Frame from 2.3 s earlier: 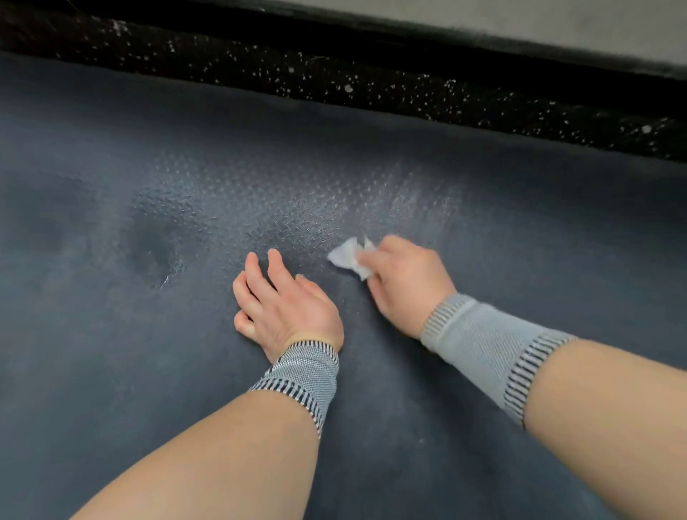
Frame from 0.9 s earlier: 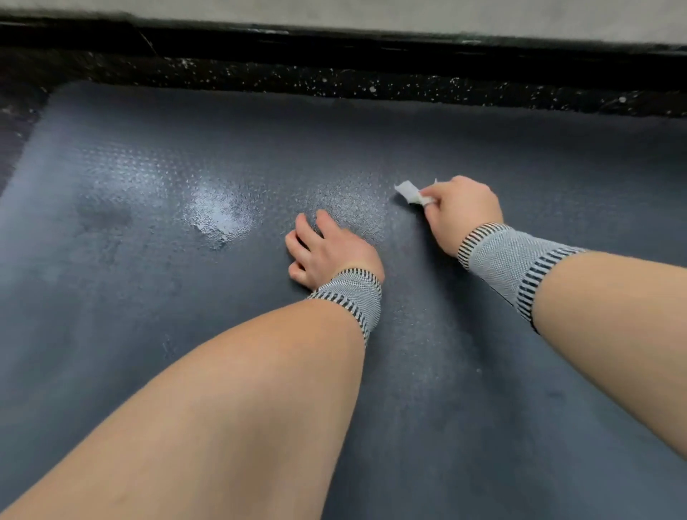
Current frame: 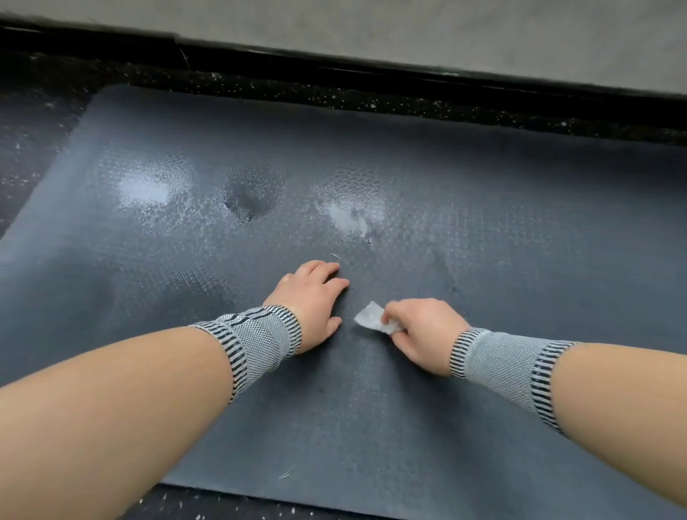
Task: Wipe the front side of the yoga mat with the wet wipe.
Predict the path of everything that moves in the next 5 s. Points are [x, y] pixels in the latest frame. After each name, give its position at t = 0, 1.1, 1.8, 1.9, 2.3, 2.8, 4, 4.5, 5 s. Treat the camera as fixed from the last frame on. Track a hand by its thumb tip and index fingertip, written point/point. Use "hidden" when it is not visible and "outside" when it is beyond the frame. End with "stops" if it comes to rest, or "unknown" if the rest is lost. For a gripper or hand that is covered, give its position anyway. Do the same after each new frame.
white wet wipe: [374, 318] [383, 291] [360, 260] [369, 247] [375, 262] [389, 236] [381, 255] [378, 253] [385, 264]
left hand: [342, 315]/[346, 273] [377, 314]/[377, 309] [360, 251]/[356, 250] [357, 246]/[352, 242] [343, 228]/[329, 230] [355, 243]/[350, 241] [355, 251]/[354, 252] [361, 231]/[369, 230] [377, 258]/[371, 255]
right hand: [391, 324]/[381, 316] [399, 298]/[380, 284] [410, 227]/[408, 230] [417, 215]/[414, 220] [402, 262]/[405, 242] [433, 198]/[429, 203] [415, 218]/[414, 217] [422, 223]/[420, 203] [402, 246]/[386, 236]

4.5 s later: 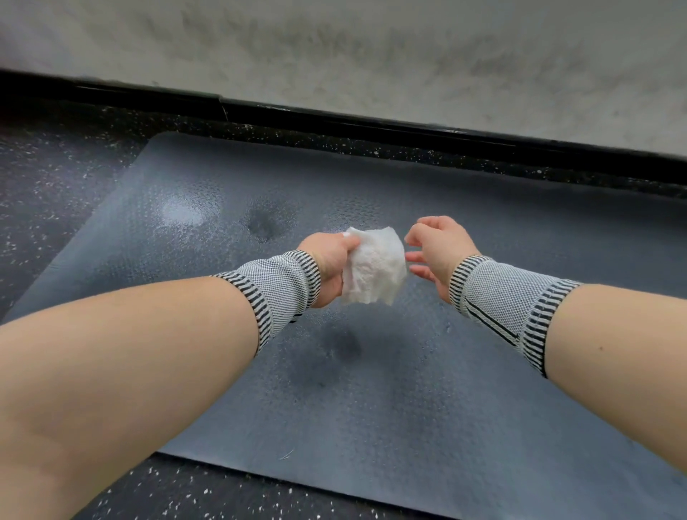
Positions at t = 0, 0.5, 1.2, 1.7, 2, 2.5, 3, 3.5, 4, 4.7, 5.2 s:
white wet wipe: [374, 265] [379, 274] [371, 267] [417, 179] [409, 153] [373, 184] [362, 232] [361, 245] [364, 236] [356, 298] [347, 329]
left hand: [359, 246]/[367, 247] [372, 269]/[368, 266] [342, 264]/[342, 254] [360, 259]/[339, 206] [360, 260]/[341, 208] [361, 260]/[341, 208] [359, 261]/[340, 209] [360, 260]/[341, 208] [341, 269]/[340, 208] [341, 265]/[334, 223] [323, 321]/[326, 284]
right hand: [408, 240]/[408, 226] [393, 260]/[380, 252] [378, 265]/[375, 267] [420, 172]/[417, 172] [410, 150]/[414, 162] [380, 178]/[371, 178] [369, 231]/[359, 235] [367, 240]/[356, 242] [368, 232]/[361, 231] [361, 296]/[357, 299] [353, 332]/[350, 336]

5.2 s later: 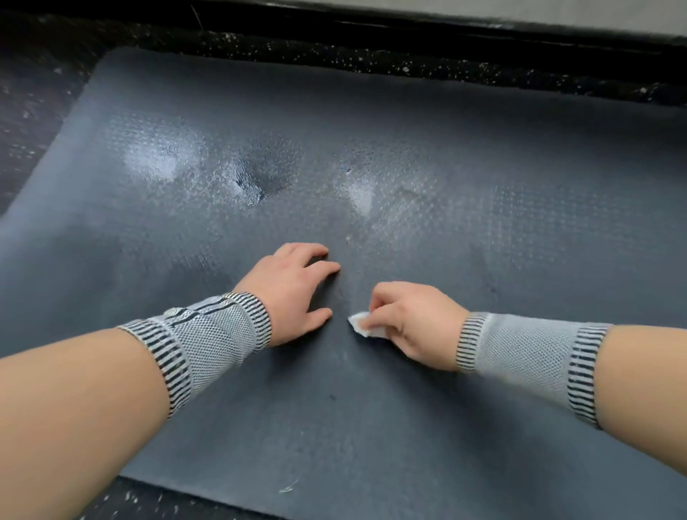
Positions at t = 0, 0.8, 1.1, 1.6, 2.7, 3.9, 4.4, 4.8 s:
white wet wipe: [365, 326] [368, 303] [398, 337] [398, 350] [354, 399] [413, 463] [429, 504] [368, 462]
left hand: [333, 311]/[337, 260] [322, 332]/[342, 280] [346, 303]/[358, 265] [343, 311]/[360, 265] [316, 389]/[332, 334] [328, 465]/[362, 406] [316, 453]/[346, 391] [271, 401]/[282, 341]
right hand: [373, 331]/[369, 335] [372, 303]/[364, 298] [394, 328]/[390, 326] [405, 351]/[398, 346] [367, 409]/[351, 398] [426, 491]/[411, 469] outside/[434, 502] [376, 475]/[369, 454]

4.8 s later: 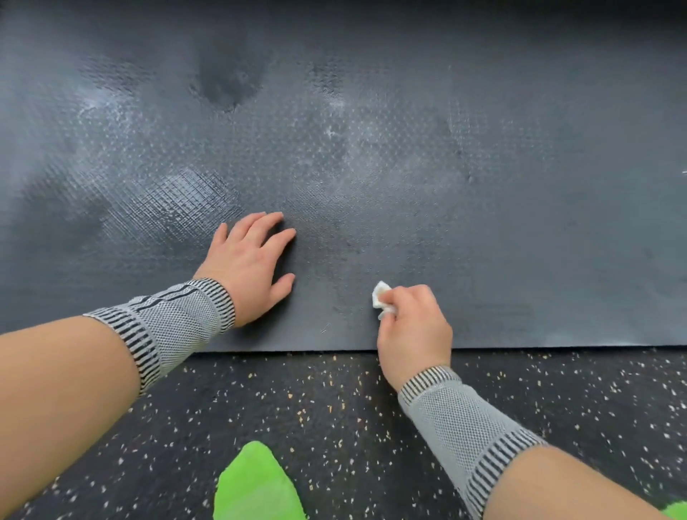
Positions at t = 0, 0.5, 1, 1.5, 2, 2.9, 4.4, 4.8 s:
white wet wipe: [382, 298] [334, 276] [296, 312] [308, 265] [322, 226] [368, 153] [346, 75] [342, 61]
left hand: [292, 275]/[289, 227] [275, 261]/[270, 215] [268, 251]/[273, 215] [262, 239]/[275, 217] [262, 226]/[274, 219] [259, 176]/[247, 134] [262, 133]/[244, 82] [264, 119]/[242, 70]
right hand: [391, 303]/[381, 294] [347, 285]/[333, 276] [310, 316]/[295, 311] [320, 275]/[304, 269] [334, 233]/[319, 229] [367, 143]/[366, 146] [349, 72]/[346, 83] [338, 44]/[340, 58]

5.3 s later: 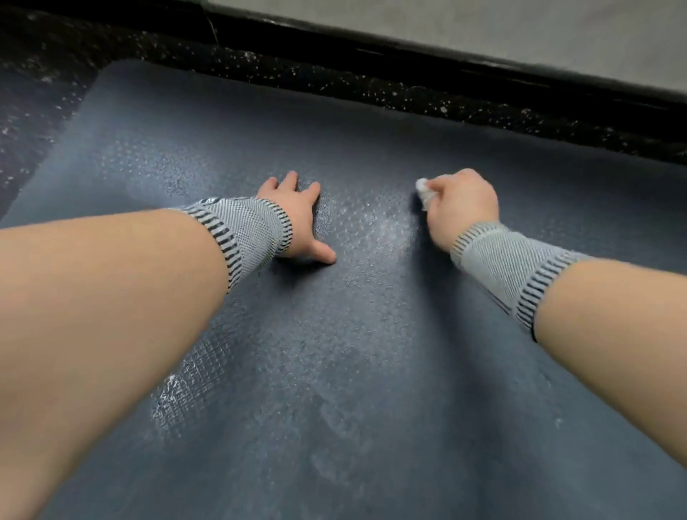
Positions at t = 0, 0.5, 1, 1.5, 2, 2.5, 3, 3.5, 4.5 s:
white wet wipe: [425, 192] [441, 163] [448, 139] [455, 128] [383, 105] [360, 130] [389, 139] [378, 128] [375, 190]
right hand: [431, 184]/[424, 199] [444, 154]/[439, 163] [451, 136]/[448, 134] [458, 121]/[458, 127] [388, 92]/[382, 93] [351, 119]/[355, 129] [388, 131]/[387, 137] [378, 118]/[372, 121] [367, 172]/[366, 185]

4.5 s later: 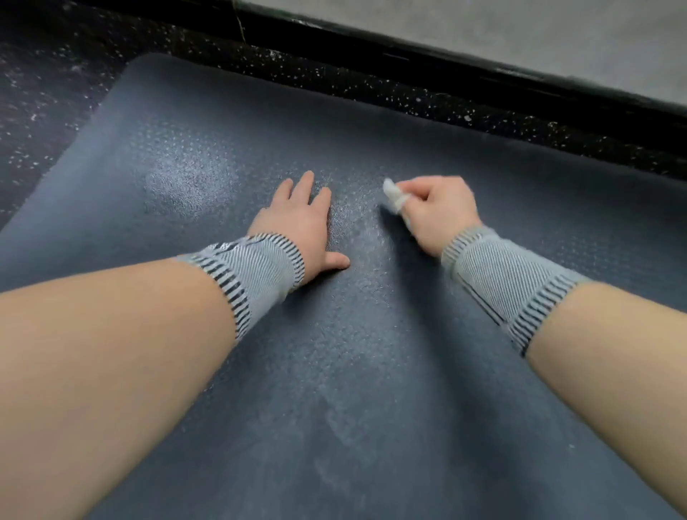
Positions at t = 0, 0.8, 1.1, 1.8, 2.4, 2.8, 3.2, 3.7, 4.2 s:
white wet wipe: [394, 196] [320, 316] [405, 234] [323, 312] [326, 288] [353, 279] [351, 283] [362, 348] [310, 377]
left hand: [350, 260]/[323, 185] [304, 295]/[295, 245] [297, 324]/[291, 271] [294, 365]/[283, 288] [294, 364]/[283, 288] [266, 362]/[271, 295] [239, 436]/[256, 352] [224, 501]/[235, 408] outside/[205, 422]
right hand: [387, 177]/[385, 191] [332, 317]/[313, 314] [410, 233]/[407, 227] [335, 315]/[318, 310] [339, 293]/[324, 289] [361, 285]/[349, 279] [355, 289]/[348, 276] [367, 354]/[361, 339] [319, 382]/[308, 366]

